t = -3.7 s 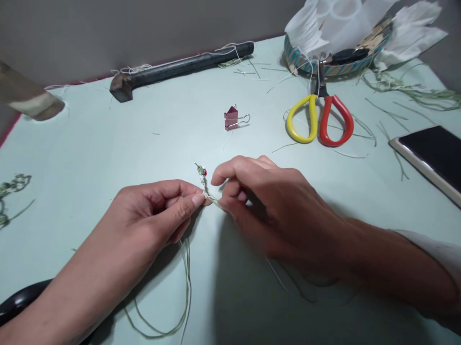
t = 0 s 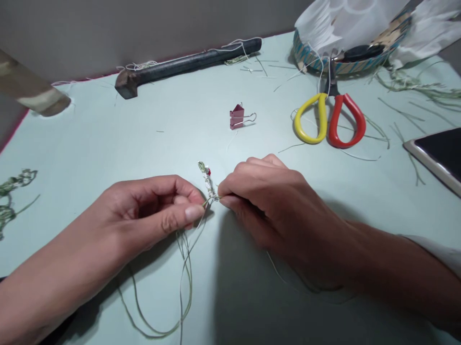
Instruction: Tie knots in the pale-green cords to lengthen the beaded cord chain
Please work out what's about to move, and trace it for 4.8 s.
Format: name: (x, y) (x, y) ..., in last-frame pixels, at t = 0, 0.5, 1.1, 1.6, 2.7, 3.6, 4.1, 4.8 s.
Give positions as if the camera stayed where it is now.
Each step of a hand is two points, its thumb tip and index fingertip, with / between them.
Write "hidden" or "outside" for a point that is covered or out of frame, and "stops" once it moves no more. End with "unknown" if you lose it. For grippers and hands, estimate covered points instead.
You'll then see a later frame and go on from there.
left hand: (211, 204)/(199, 215) (207, 195)/(196, 218) (208, 205)/(209, 223) (194, 206)/(187, 231) (193, 199)/(180, 232) (201, 205)/(172, 241) (207, 201)/(198, 221) (203, 196)/(193, 221)
right hand: (232, 192)/(227, 211) (233, 194)/(226, 213) (229, 194)/(226, 211) (232, 191)/(226, 209) (232, 191)/(232, 211) (227, 188)/(230, 208) (227, 195)/(230, 214) (230, 190)/(237, 210)

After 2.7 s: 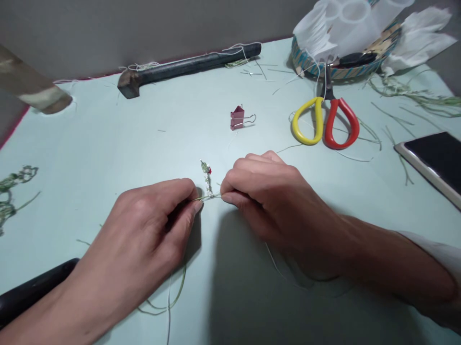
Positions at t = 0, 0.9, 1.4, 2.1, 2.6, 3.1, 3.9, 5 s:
left hand: (195, 196)/(181, 228) (202, 202)/(174, 236) (208, 198)/(199, 217) (204, 193)/(194, 217) (204, 195)/(191, 212) (202, 198)/(193, 213) (202, 200)/(198, 219) (199, 201)/(201, 222)
right hand: (233, 188)/(232, 208) (228, 186)/(230, 205) (228, 192)/(230, 210) (230, 188)/(237, 207) (253, 202)/(250, 219) (318, 244)/(325, 274) (210, 165)/(204, 173) (226, 190)/(222, 206)

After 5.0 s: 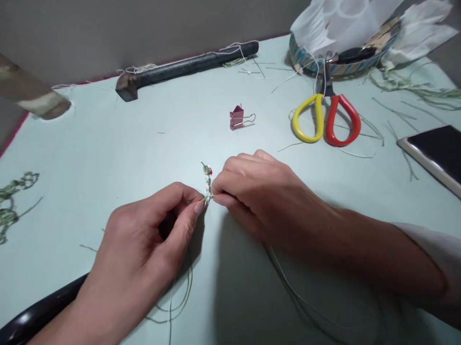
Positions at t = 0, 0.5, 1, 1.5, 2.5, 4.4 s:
pale-green and white knotted cord chain: (209, 193) (209, 194) (209, 194) (206, 181) hidden hidden
left hand: (200, 203)/(203, 224) (199, 205)/(214, 209) (202, 200)/(208, 209) (206, 176)/(196, 193) unknown
right hand: (227, 191)/(223, 207) (230, 195)/(219, 208) (219, 190)/(220, 205) (206, 188)/(208, 193) unknown

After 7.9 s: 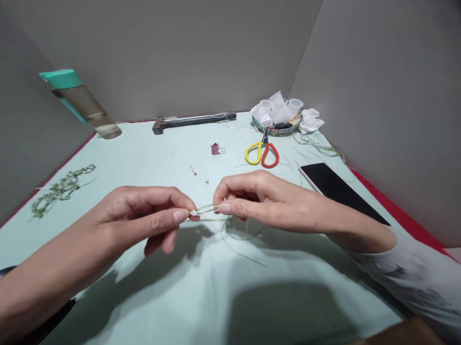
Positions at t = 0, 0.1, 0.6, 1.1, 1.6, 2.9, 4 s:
pale-green and white knotted cord chain: (196, 213) (202, 217) (202, 221) (206, 229) (210, 226) (209, 231) (211, 233)
left hand: (171, 182)/(181, 205) (185, 187)/(191, 206) (205, 220)/(198, 240) (203, 218)/(206, 225) (211, 223)/(197, 251) (208, 232)/(205, 240) (208, 235)/(198, 248)
right hand: (208, 216)/(220, 218) (212, 215)/(226, 221) (247, 191)/(281, 216) (235, 199)/(226, 213) (223, 213)/(237, 238) (226, 220)/(217, 236) (219, 222)/(229, 237)

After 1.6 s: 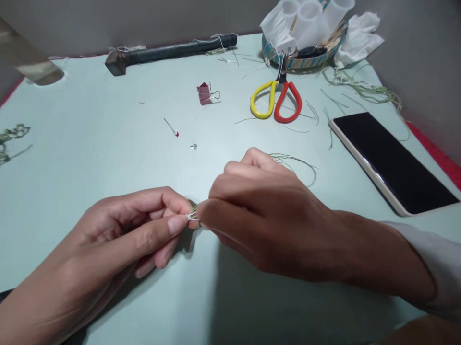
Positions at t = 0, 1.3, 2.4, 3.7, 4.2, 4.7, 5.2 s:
left hand: (191, 215)/(174, 253) (191, 221)/(190, 229) (191, 226)/(181, 240) (194, 216)/(180, 239) (192, 214)/(177, 235) (179, 219)/(178, 220) (194, 213)/(176, 241)
right hand: (213, 196)/(236, 232) (218, 205)/(206, 224) (208, 207)/(224, 229) (213, 212)/(212, 235) (198, 260)/(223, 280) (216, 209)/(196, 214) (215, 187)/(210, 213)

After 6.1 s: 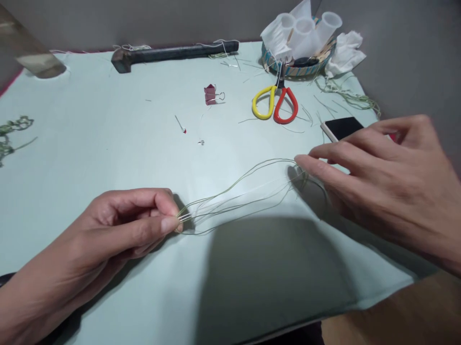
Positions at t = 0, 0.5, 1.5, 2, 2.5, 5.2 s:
pale-green and white knotted cord chain: (181, 218) (184, 219) (188, 212) stops
right hand: (325, 172)/(303, 174) (202, 195)/(198, 215) (202, 196)/(213, 215) (208, 192)/(212, 212) (211, 190)/(207, 208) (204, 209)/(205, 231)

